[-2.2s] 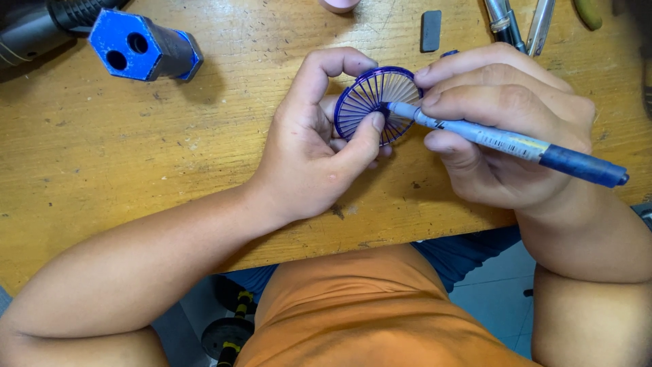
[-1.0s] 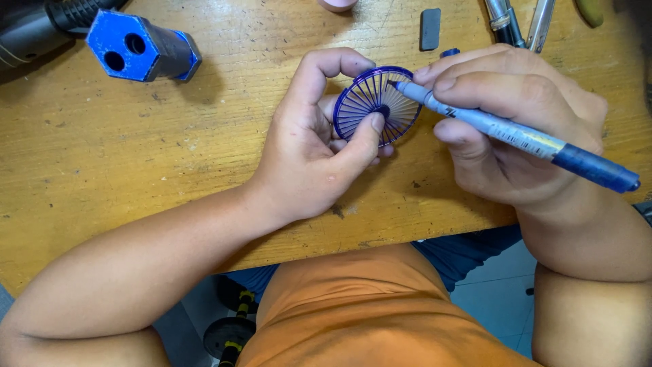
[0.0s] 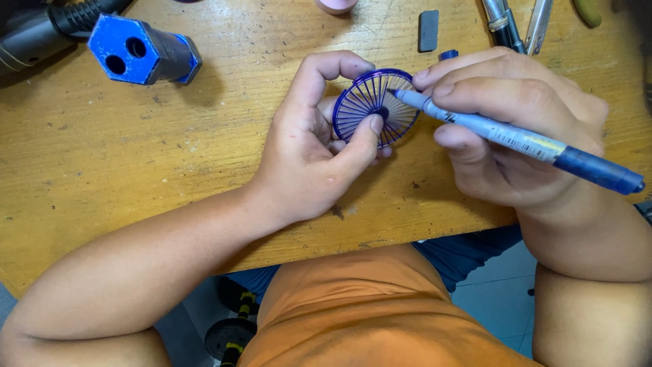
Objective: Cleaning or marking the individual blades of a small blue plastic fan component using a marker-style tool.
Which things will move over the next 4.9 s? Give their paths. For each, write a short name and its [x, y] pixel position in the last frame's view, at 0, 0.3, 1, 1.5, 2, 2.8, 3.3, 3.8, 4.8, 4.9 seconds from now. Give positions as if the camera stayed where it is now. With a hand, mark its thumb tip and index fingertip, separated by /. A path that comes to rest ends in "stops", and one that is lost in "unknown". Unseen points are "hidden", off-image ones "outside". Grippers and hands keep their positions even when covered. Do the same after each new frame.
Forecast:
blue marker pen: [515, 139] [512, 131] [517, 134] [523, 128] [494, 133] [499, 132] [500, 137] [500, 143] [501, 133] [501, 135]
right hand: [447, 131]/[437, 101] [449, 127]/[444, 88] [451, 131]/[445, 91] [467, 128]/[455, 84] [434, 132]/[428, 93] [437, 130]/[431, 94] [433, 134]/[426, 103] [427, 142]/[423, 105] [436, 133]/[433, 90] [437, 133]/[431, 97]

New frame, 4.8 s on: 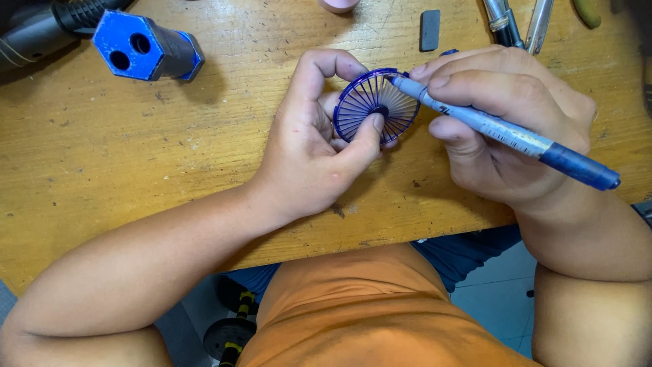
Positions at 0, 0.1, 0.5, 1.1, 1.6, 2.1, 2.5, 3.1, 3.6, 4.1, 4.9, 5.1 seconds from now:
blue marker pen: [502, 131] [502, 132] [504, 134] [501, 141] [498, 144] [512, 127] [503, 131] [506, 129] [506, 130] [504, 135] [520, 131] [509, 130]
right hand: [438, 130]/[435, 88] [439, 130]/[433, 94] [441, 132]/[434, 97] [429, 138]/[427, 107] [425, 140]/[422, 110] [450, 124]/[445, 84] [437, 127]/[432, 95] [441, 127]/[434, 89] [441, 125]/[432, 92] [435, 129]/[430, 100] [457, 125]/[450, 92] [449, 128]/[444, 88]

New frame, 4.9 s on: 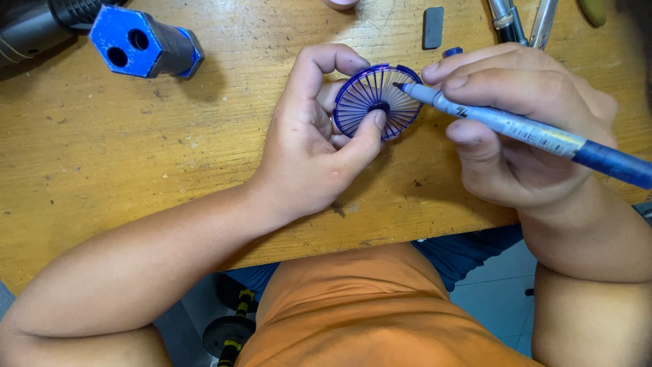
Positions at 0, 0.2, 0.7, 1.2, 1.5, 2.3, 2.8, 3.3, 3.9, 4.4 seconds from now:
blue marker pen: [525, 131] [514, 130] [506, 131] [506, 129] [506, 134] [503, 142] [517, 129] [503, 128] stops
left hand: [381, 116]/[360, 75] [380, 117]/[354, 78] [382, 118]/[356, 79] [381, 117]/[356, 78] [382, 117]/[357, 79] [382, 117]/[358, 81] [381, 116]/[351, 66] [377, 115]/[359, 68] stops
right hand: [461, 124]/[453, 91] [453, 128]/[447, 86] [440, 128]/[432, 90] [440, 125]/[436, 93] [439, 131]/[432, 100] [428, 134]/[429, 107] [458, 123]/[452, 85] [442, 123]/[435, 84] [443, 126]/[438, 90] [442, 124]/[435, 93]

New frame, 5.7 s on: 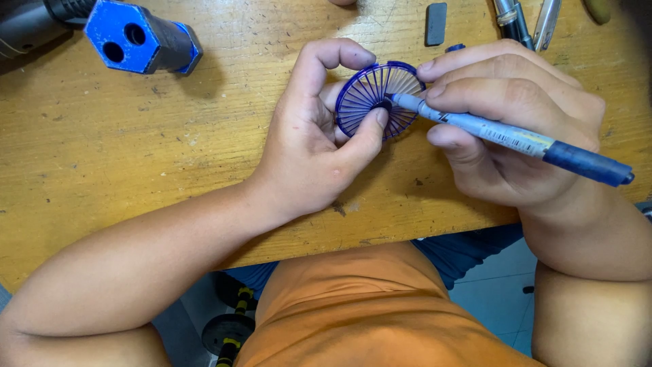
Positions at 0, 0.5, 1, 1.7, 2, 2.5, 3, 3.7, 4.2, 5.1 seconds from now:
blue marker pen: [508, 137] [528, 123] [514, 121] [514, 126] [513, 125] [513, 131] [510, 136] [522, 124] [512, 125] [513, 132]
right hand: [435, 132]/[433, 102] [466, 120]/[458, 79] [450, 117]/[444, 76] [450, 120]/[442, 89] [449, 122]/[443, 87] [441, 125]/[436, 96] [434, 131]/[433, 100] [465, 118]/[456, 81] [445, 118]/[441, 86] [441, 128]/[438, 97]

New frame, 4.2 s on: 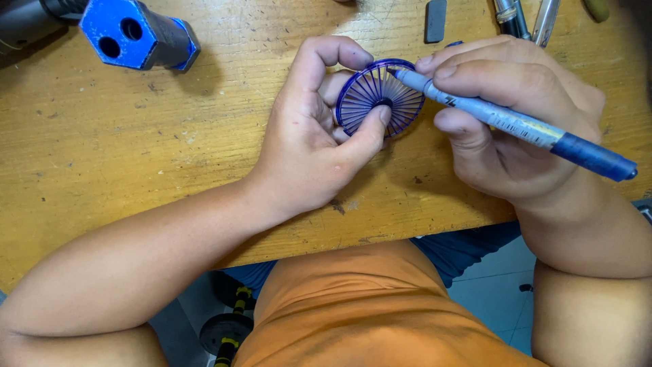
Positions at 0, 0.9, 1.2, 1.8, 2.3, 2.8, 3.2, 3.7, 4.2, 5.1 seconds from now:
blue marker pen: [512, 121] [514, 129] [514, 131] [511, 135] [511, 136] [513, 131] [528, 123] [511, 125] stops
left hand: [386, 111]/[364, 71] [387, 114]/[366, 70] [387, 114]/[366, 70] [386, 115]/[365, 70] [387, 114]/[366, 69] [387, 114]/[366, 69] [382, 109]/[374, 46] [385, 108]/[377, 53] stops
right hand: [446, 115]/[441, 83] [442, 125]/[438, 93] [437, 128]/[436, 94] [434, 133]/[435, 103] [434, 136]/[433, 103] [438, 124]/[434, 92] [471, 122]/[460, 76] [449, 122]/[449, 79] [447, 122]/[441, 81] [448, 121]/[440, 88]

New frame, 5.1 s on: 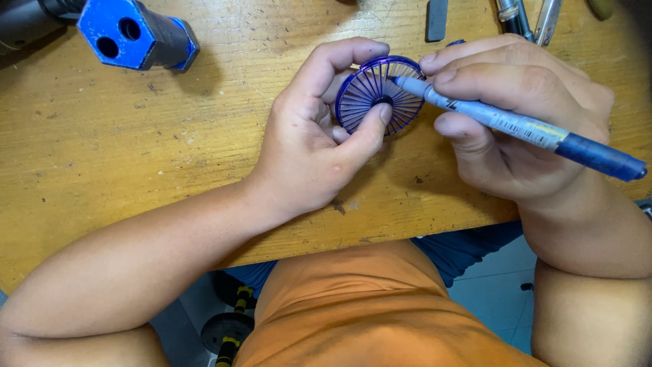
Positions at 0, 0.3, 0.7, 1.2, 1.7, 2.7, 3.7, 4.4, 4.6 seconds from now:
right hand: [449, 121]/[441, 88] [444, 122]/[438, 92] [445, 122]/[438, 89] [439, 128]/[434, 96] [439, 130]/[434, 100] [457, 112]/[451, 72] [442, 122]/[438, 85] [443, 121]/[437, 88] [436, 126]/[435, 94]

